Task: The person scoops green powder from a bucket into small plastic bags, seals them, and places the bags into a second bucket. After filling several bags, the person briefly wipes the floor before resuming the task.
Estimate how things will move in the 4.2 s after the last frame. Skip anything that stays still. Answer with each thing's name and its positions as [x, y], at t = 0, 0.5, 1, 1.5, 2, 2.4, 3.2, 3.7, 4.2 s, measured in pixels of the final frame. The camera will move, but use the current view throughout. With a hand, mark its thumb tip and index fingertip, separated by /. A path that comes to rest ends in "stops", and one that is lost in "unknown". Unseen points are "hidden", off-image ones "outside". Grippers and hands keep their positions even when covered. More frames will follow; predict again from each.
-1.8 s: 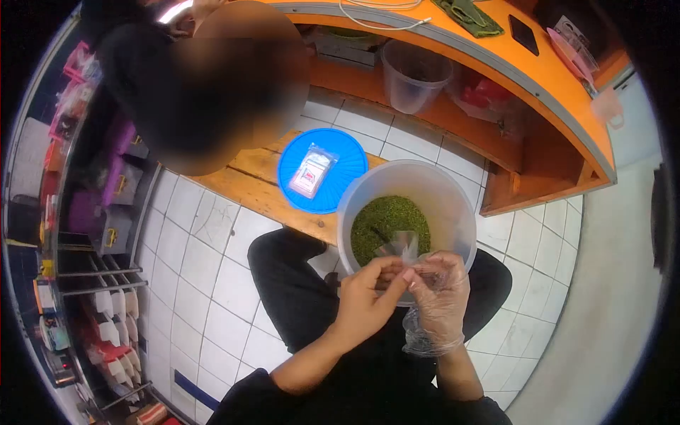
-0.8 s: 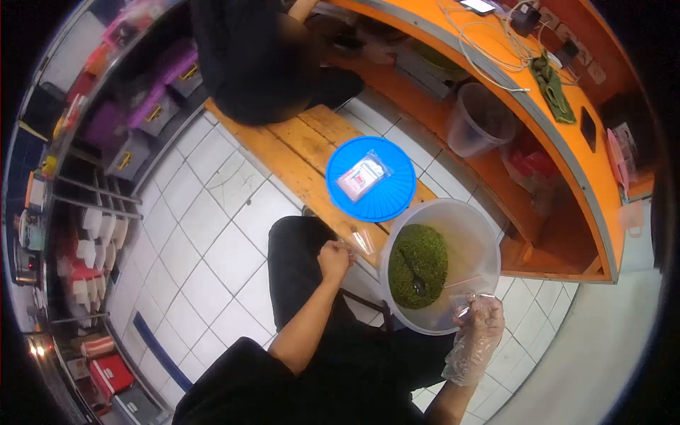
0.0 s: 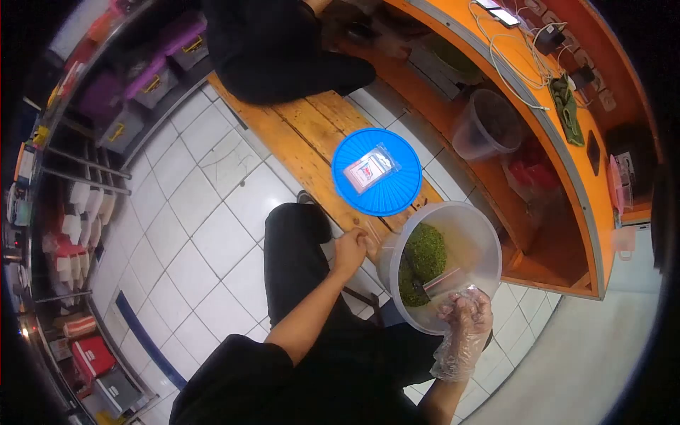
small clear zip bag: [448, 288] [447, 291] [446, 293] [453, 297] [474, 283] [458, 310] [445, 306] [431, 302] [428, 306]
small clear zip bag: [368, 236] [373, 231] [378, 234] [381, 229] [371, 230] stops
left hand: [361, 236]/[363, 230] [367, 237]/[369, 222] [377, 243]/[379, 224] [382, 236]/[378, 218] [382, 243]/[384, 243] [441, 299]/[441, 295] [449, 327]/[444, 322] [447, 325]/[440, 321] [441, 325]/[431, 322]
right hand: [464, 298]/[468, 290] [461, 299]/[467, 289] [461, 295]/[466, 285] [480, 310]/[472, 295] [467, 305]/[475, 303] [458, 318]/[473, 303] [452, 329]/[466, 312] [449, 325]/[461, 319] [432, 330]/[444, 324]

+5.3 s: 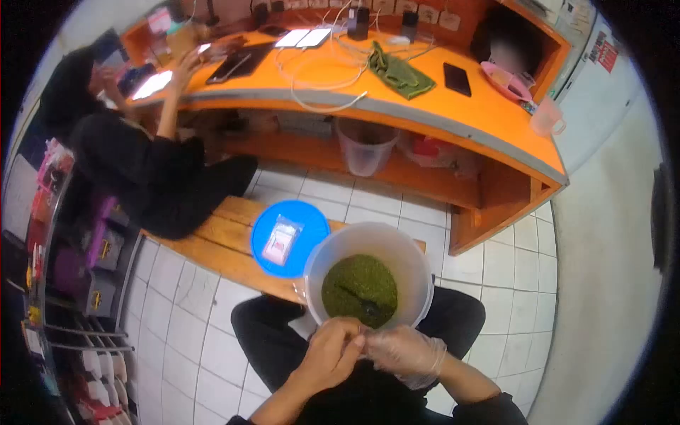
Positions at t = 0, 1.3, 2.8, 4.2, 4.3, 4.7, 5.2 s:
black spoon: [359, 301] [357, 264] [384, 266] [383, 281] [387, 278] hidden hidden
small clear zip bag: [364, 338] [278, 321] [326, 307] [342, 302] [336, 307] [363, 298] [366, 313]
left hand: [360, 341]/[356, 326] [266, 311]/[289, 309] [310, 301]/[340, 279] [357, 309]/[335, 274] [356, 311]/[330, 275] [374, 313]/[354, 276] [364, 310]/[360, 299]
right hand: [361, 353]/[361, 344] [351, 271]/[355, 266] [397, 261]/[397, 259] [388, 279]/[389, 272] [409, 280]/[409, 275] [367, 313]/[366, 300] [387, 310]/[387, 304]

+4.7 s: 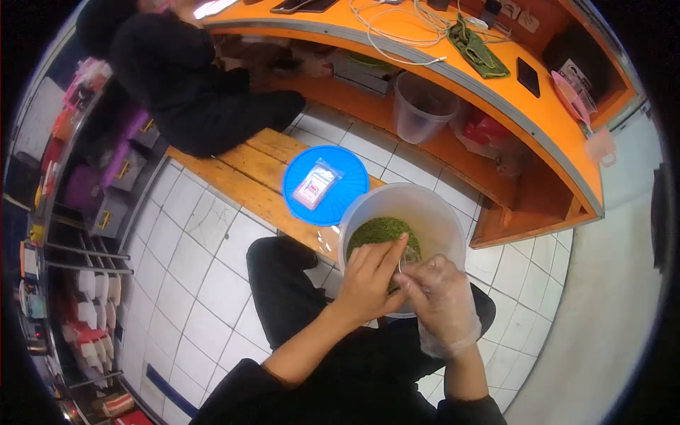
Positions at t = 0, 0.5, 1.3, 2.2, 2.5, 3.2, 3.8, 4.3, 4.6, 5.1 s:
translucent bucket of green powder: [402, 246] [402, 246] [402, 246] [402, 246] [402, 246] [398, 253] [406, 251] [405, 252] [390, 252] [385, 253]
translucent bucket of filled sachets: [423, 108] [423, 108] [423, 108] [423, 108] [419, 117] [475, 182] [503, 267] [527, 254] [503, 229] [480, 215]
small clear zip bag: [407, 261] [402, 279] [398, 282] hidden hidden hidden hidden hidden hidden hidden
left hand: [411, 281]/[404, 235] [401, 275]/[399, 262] [379, 276]/[376, 273] [297, 225]/[296, 218] [296, 233]/[294, 232] [336, 259]/[332, 260] [331, 257]/[332, 255] [346, 259]/[342, 239] [330, 258]/[327, 243] [327, 257]/[323, 249]
right hand: [408, 279]/[410, 265] [424, 281]/[426, 274] [418, 284]/[428, 250] [434, 124]/[438, 111] [436, 125]/[442, 121] [495, 219]/[493, 212] [502, 304]/[504, 302] [535, 298]/[536, 293] [525, 275]/[525, 267] [501, 259]/[500, 261]

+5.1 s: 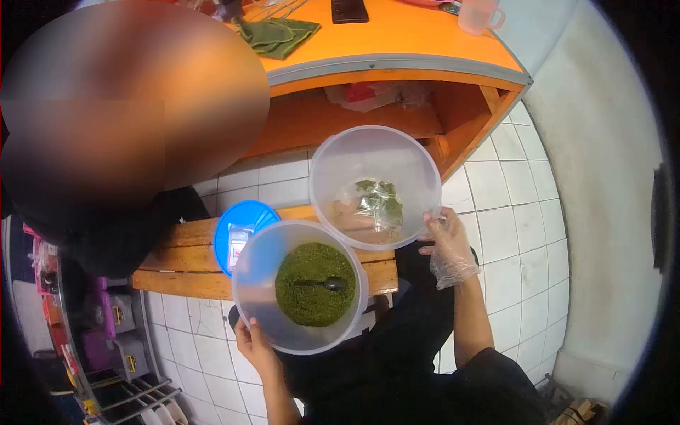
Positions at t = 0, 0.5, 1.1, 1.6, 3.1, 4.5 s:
translucent bucket of green powder: [301, 287] [300, 286] [328, 270] [349, 256] stops
translucent bucket of filled sachets: [375, 188] [405, 186] [446, 172] [174, 300] [211, 242] [205, 246]
labelled plastic packet: [238, 244] [238, 244] [238, 244] hidden [293, 260] [284, 287]
small clear zip bag: [280, 286] [280, 286] [280, 286] [280, 286] [280, 286] [326, 340]
left hand: [254, 320]/[251, 313] [254, 319]/[252, 313] [278, 303]/[276, 299] [169, 391]/[169, 351] [175, 267]/[176, 267] [303, 351]/[295, 339]
right hand: [427, 217]/[433, 215] [452, 227]/[449, 227] [523, 237]/[507, 231] [236, 340]/[241, 309] [297, 253]/[306, 245] [331, 344]/[330, 342]

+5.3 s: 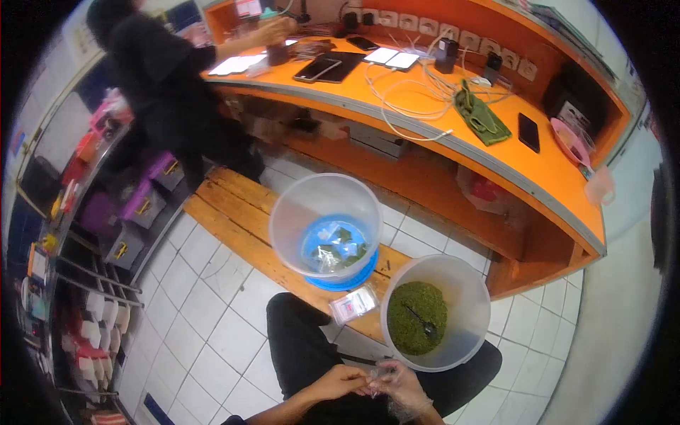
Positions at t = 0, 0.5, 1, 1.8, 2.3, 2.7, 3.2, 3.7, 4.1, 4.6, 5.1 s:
black spoon: [422, 321] [422, 321] [422, 321] [427, 324] [426, 289] [433, 291] [468, 308] [478, 323] [453, 322] [425, 321] [425, 321]
small clear zip bag: [376, 378] [374, 386] [380, 386] [361, 365] [312, 350] [333, 351] [389, 339] [423, 331] [437, 337] [430, 356] [431, 350]
left hand: [368, 376]/[372, 379] [368, 389]/[359, 386] [373, 390]/[378, 385] [375, 375]/[373, 349] [323, 351]/[318, 328] [344, 355]/[338, 328] [401, 350]/[398, 315] [438, 340]/[430, 308] [434, 348]/[436, 313] [419, 354]/[424, 346] [415, 351]/[418, 345]
right hand: [374, 383]/[380, 366] [376, 392]/[379, 386] [370, 398]/[382, 397] [416, 313]/[427, 307] [421, 292]/[427, 294] [425, 285]/[428, 286] [482, 302]/[484, 302] [502, 331]/[506, 328] [434, 351]/[438, 341] [441, 361]/[443, 353] [427, 354]/[446, 332]

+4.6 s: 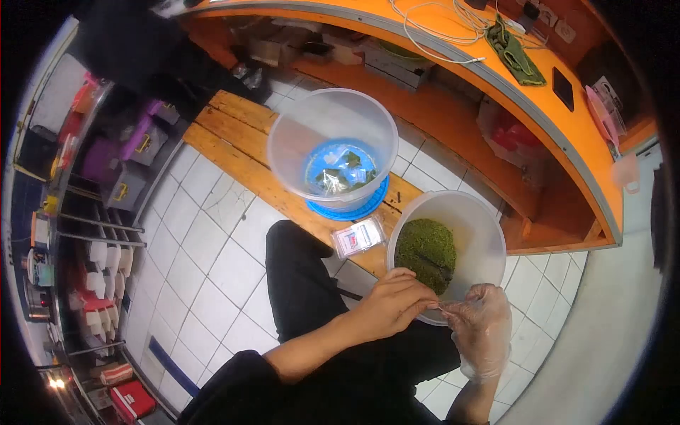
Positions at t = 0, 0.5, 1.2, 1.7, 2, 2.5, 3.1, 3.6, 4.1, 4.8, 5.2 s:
labelled plastic packet: [358, 237] [358, 237] [358, 237] [364, 234] [363, 244] [352, 292] [353, 289] [384, 286] [407, 249] [363, 250] [367, 231]
small clear zip bag: [438, 308] [441, 301] [405, 266] hidden hidden hidden hidden hidden hidden hidden hidden
stack of red-striped clear zip bags: hidden hidden hidden hidden hidden hidden hidden [399, 286] [471, 242] [431, 239] hidden
left hand: [428, 305]/[434, 297] [424, 302]/[429, 295] [375, 250]/[373, 251] [364, 244]/[352, 226] [360, 263]/[346, 235] [360, 310]/[346, 278] [351, 302]/[343, 265] [370, 305]/[368, 263] [387, 276]/[383, 227] [363, 272]/[346, 249] [360, 261]/[334, 237]
right hand: [450, 317]/[455, 309] [438, 307]/[462, 284] [476, 297]/[503, 270] [443, 318]/[460, 300] [404, 318]/[412, 298] [359, 291]/[362, 284] [371, 293]/[373, 284] [407, 286]/[411, 278] [498, 236]/[491, 241] [449, 240]/[459, 233] [423, 237]/[423, 233]

